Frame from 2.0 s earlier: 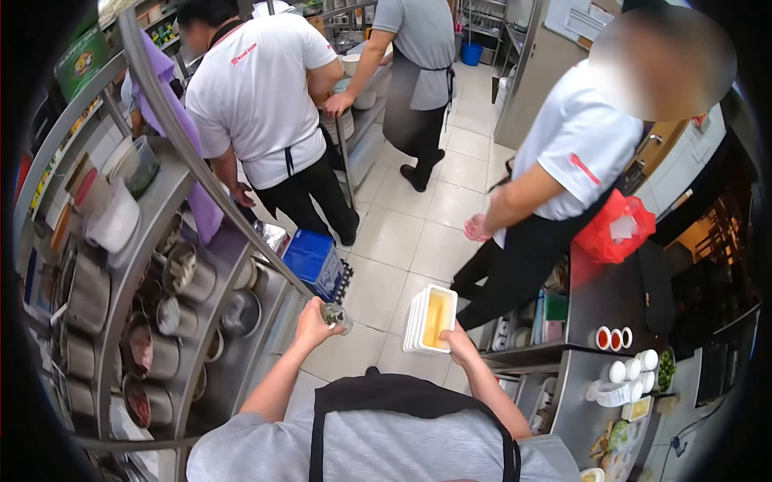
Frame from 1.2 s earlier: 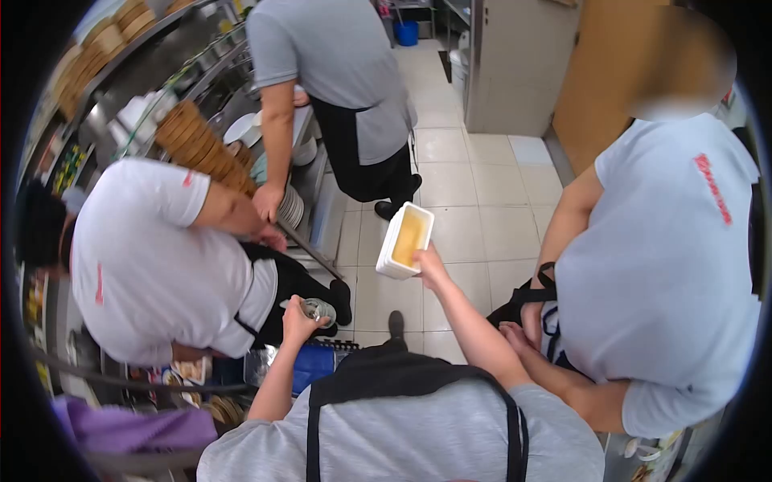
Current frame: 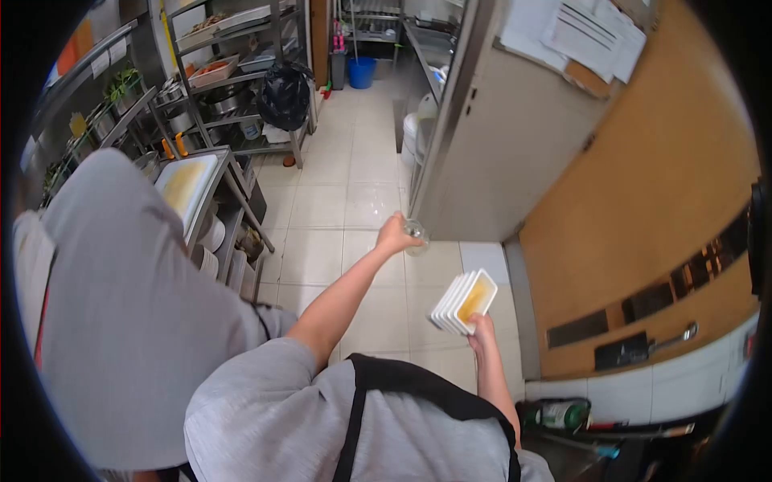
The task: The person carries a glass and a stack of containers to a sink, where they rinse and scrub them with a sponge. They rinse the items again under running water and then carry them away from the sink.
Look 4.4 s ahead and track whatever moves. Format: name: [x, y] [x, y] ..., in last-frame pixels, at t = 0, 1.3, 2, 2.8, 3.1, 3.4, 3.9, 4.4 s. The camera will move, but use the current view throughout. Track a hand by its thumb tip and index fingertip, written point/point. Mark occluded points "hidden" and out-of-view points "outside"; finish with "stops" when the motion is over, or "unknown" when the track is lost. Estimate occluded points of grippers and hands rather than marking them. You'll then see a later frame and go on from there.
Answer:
clear drinking glass: [413, 235] [361, 81] [399, 50] [456, 80] stops
white rectangular container: [475, 300] [417, 51] [473, 69] [463, 58] [444, 60] [436, 59] [445, 68] [452, 69]
white rectangular container: [464, 301] [414, 60] [474, 81] [483, 80] stops
white rectangular container: [456, 304] [409, 52] [466, 73] hidden hidden hidden hidden hidden
white rectangular container: [448, 306] [406, 52] [462, 74] hidden hidden hidden hidden hidden
white rectangular container: [439, 308] [403, 53] [459, 76] hidden hidden hidden hidden hidden
left hand: [420, 244]/[402, 223] [365, 74]/[358, 70] [399, 47]/[399, 42] [456, 55]/[459, 63] [446, 56]/[446, 62] [439, 55]/[439, 59] [448, 64]/[448, 68] [453, 65]/[454, 67]
right hand: [469, 315]/[469, 299] [415, 55]/[418, 52] [473, 70]/[479, 72] [469, 58]/[471, 56] [465, 65]/[467, 66] [496, 65]/[499, 64] [492, 63]/[498, 61] [461, 71]/[461, 73]

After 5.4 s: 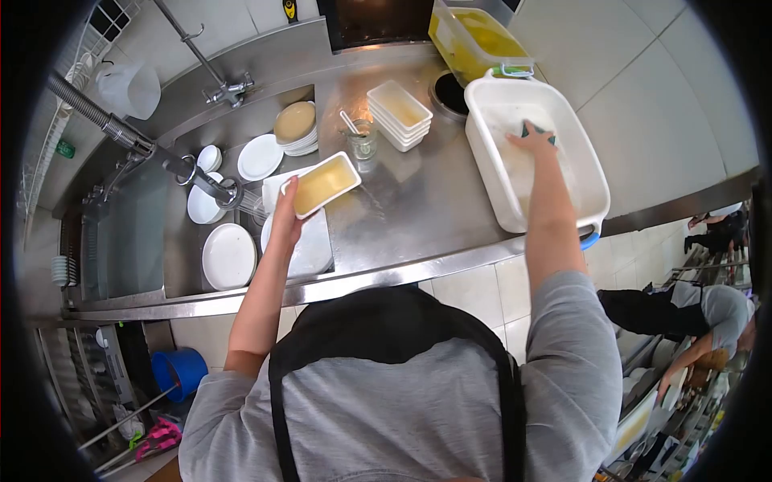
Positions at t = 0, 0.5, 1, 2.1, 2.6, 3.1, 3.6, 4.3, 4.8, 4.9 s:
white rectangular container: [321, 186] [339, 188] [336, 187] [299, 180] [291, 195] [290, 193] [336, 171] [417, 196] stops
white rectangular container: [399, 110] [399, 110] [399, 110] [399, 110] [399, 110] [399, 110] [399, 110] [404, 112] [342, 94] [310, 147]
blue and green sponge: [538, 133] [528, 122] [311, 196] hidden [296, 167] [290, 183] [361, 213] [534, 181] stops
left hand: [294, 176]/[302, 175] [304, 179]/[322, 181] [289, 168]/[312, 176] [277, 170]/[294, 173] [269, 188]/[285, 182] [275, 194]/[283, 195] [332, 195]/[328, 196] [387, 83]/[383, 76] [317, 97]/[324, 86] [287, 153]/[296, 144]
right hand: [510, 137]/[534, 118] [524, 118]/[517, 101] [318, 208]/[301, 196] [291, 212]/[288, 197] [274, 177]/[281, 175] [272, 191]/[274, 177] [354, 185]/[346, 191] [517, 169]/[527, 157] [520, 177]/[527, 153] [521, 185]/[522, 163]

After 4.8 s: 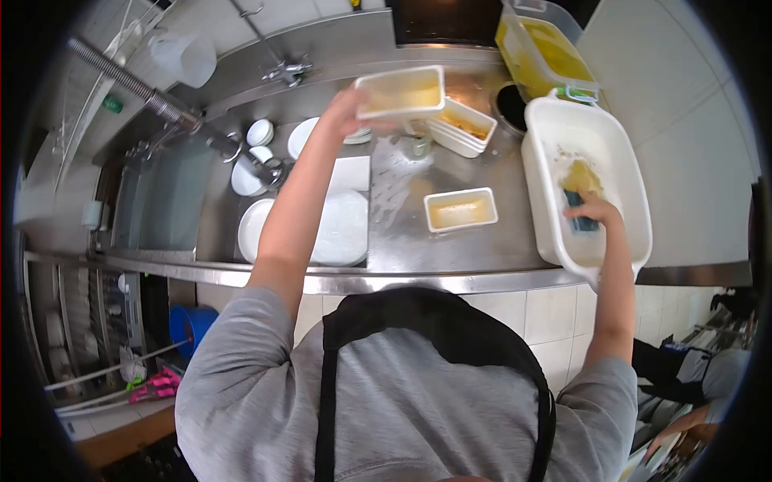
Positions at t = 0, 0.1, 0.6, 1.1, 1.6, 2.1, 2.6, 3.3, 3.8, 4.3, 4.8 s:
white rectangular container: [401, 93] [361, 140] [307, 188] [340, 180] [336, 158] [353, 163] [344, 154] [354, 158] [361, 161] [363, 157] [369, 132]
blue and green sponge: [580, 211] [577, 216] [574, 195] [351, 193] [341, 133] [342, 132] [342, 131] [365, 135] [384, 139] [378, 132] [471, 161]
left hand: [373, 93]/[382, 81] [337, 144]/[347, 135] [282, 181]/[288, 180] [327, 171]/[319, 164] [315, 149]/[318, 141] [342, 139]/[349, 148] [320, 135]/[336, 132] [334, 136]/[357, 139] [325, 155]/[352, 152] [342, 163]/[350, 160] [348, 165]/[353, 165]
right hand: [568, 208]/[579, 183] [568, 216]/[573, 192] [563, 188]/[565, 158] [357, 204]/[346, 189] [319, 139]/[332, 123] [329, 198]/[328, 175] [324, 142]/[332, 138] [347, 179]/[345, 172] [365, 135]/[366, 139] [354, 147]/[341, 129] [377, 109]/[367, 104]

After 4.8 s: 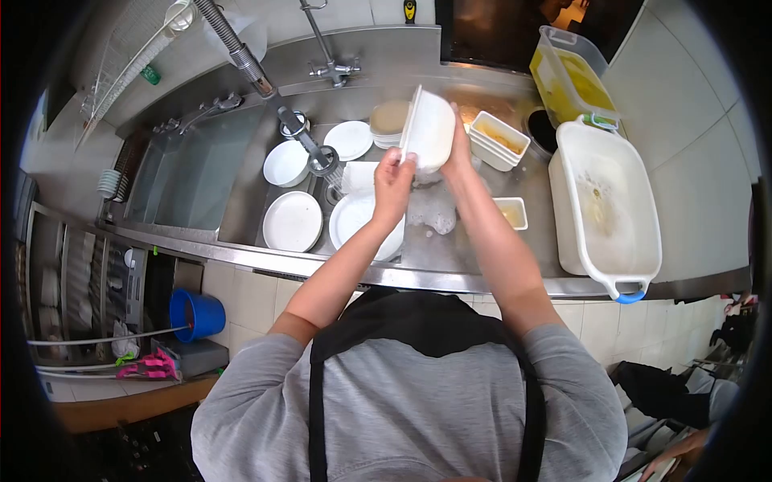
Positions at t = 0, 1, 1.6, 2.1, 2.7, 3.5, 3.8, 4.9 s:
white rectangular container: [428, 130] [501, 214] stops
white rectangular container: [498, 137] [498, 137] [499, 129] [374, 178] [351, 171] [398, 167] [389, 177] [379, 192]
blue and green sponge: [513, 168] [599, 225] [599, 201] [601, 207] [586, 146] [374, 178] [385, 151] [403, 185]
left hand: [415, 153]/[419, 153] [503, 140]/[499, 126] [482, 110]/[480, 109] [356, 179]/[360, 174] [329, 158]/[332, 159] [361, 144]/[375, 151] [360, 151]/[372, 147] [374, 169]/[358, 162]
right hand: [440, 110]/[430, 105] [590, 221]/[594, 206] [600, 207]/[599, 192] [595, 207]/[595, 191] [584, 153]/[581, 130] [377, 185]/[369, 168] [370, 155]/[380, 145] [397, 179]/[397, 167]

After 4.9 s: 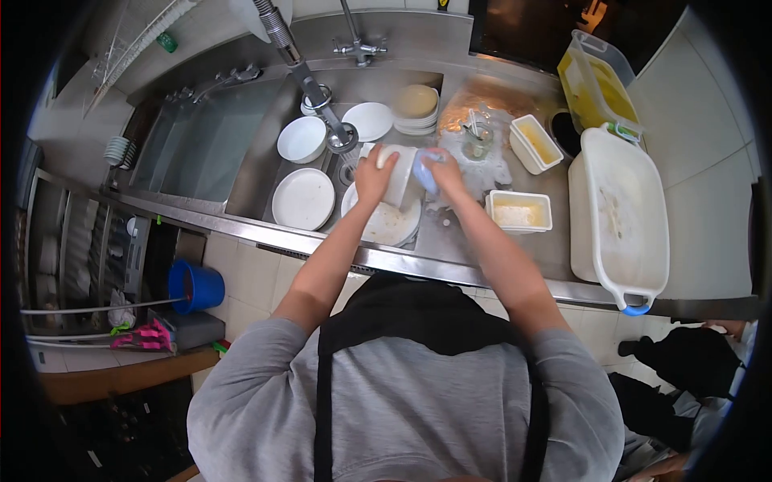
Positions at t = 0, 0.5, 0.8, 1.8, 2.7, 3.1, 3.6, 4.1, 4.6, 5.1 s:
white rectangular container: [397, 176] [399, 157] [411, 166] [471, 147] [534, 117] [520, 215] [513, 219] stops
white rectangular container: [536, 142] [536, 142] [536, 142] [536, 142] [536, 142] [536, 142] [540, 151] [447, 144] [372, 145] [390, 148]
blue and green sponge: [425, 171] [412, 175] [434, 164] [519, 124] [540, 170] [619, 213] [604, 208] [630, 186] [596, 145] [481, 146]
left hand: [397, 152]/[380, 144] [386, 131]/[405, 136] [405, 140]/[423, 150] [435, 132]/[447, 133] [532, 135]/[525, 132] [509, 239]/[501, 231] [526, 125]/[527, 117] [428, 133]/[435, 134] [348, 138]/[356, 140] [404, 158]/[400, 144]
right hand: [419, 165]/[420, 153] [417, 181]/[409, 170] [413, 171]/[409, 166] [507, 114]/[518, 115] [564, 156]/[552, 150] [613, 195]/[614, 192] [601, 209]/[608, 194] [627, 171]/[632, 160] [595, 131]/[599, 113] [476, 160]/[468, 131]

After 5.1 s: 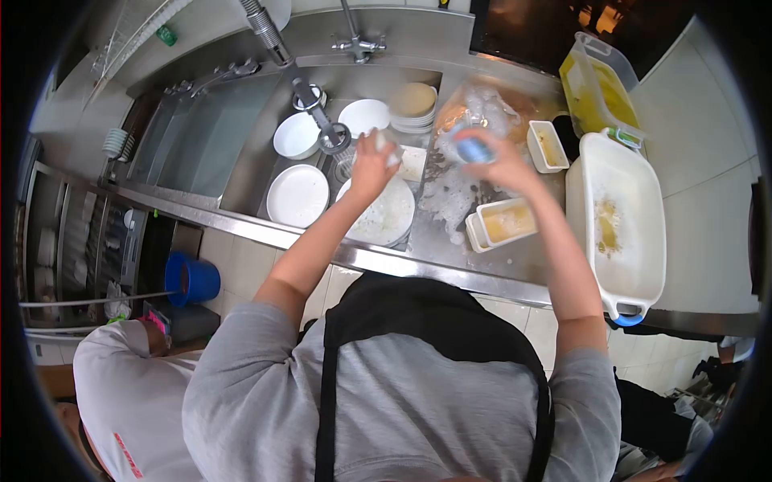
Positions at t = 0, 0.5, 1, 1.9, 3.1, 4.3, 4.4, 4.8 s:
white rectangular container: [382, 148] [422, 134] [424, 130] [447, 128] [506, 106] [513, 234] stops
white rectangular container: [548, 146] [548, 146] [548, 146] [548, 146] [548, 146] [541, 149] [543, 142] [443, 175]
blue and green sponge: [474, 149] [430, 110] [444, 109] [469, 109] [503, 164] [606, 209] [611, 205] [603, 207]
left hand: [397, 159]/[393, 144] [406, 124]/[400, 119] [409, 107]/[426, 119] [399, 127]/[421, 134] [493, 125]/[483, 128] [546, 129]/[542, 127] [544, 118]/[546, 113] [428, 157]/[433, 154]
right hand: [468, 164]/[461, 134] [409, 116]/[416, 106] [409, 176]/[409, 143] [450, 104]/[454, 108] [519, 148]/[507, 144] [609, 214]/[609, 200] [615, 199]/[616, 193] [595, 212]/[596, 197]

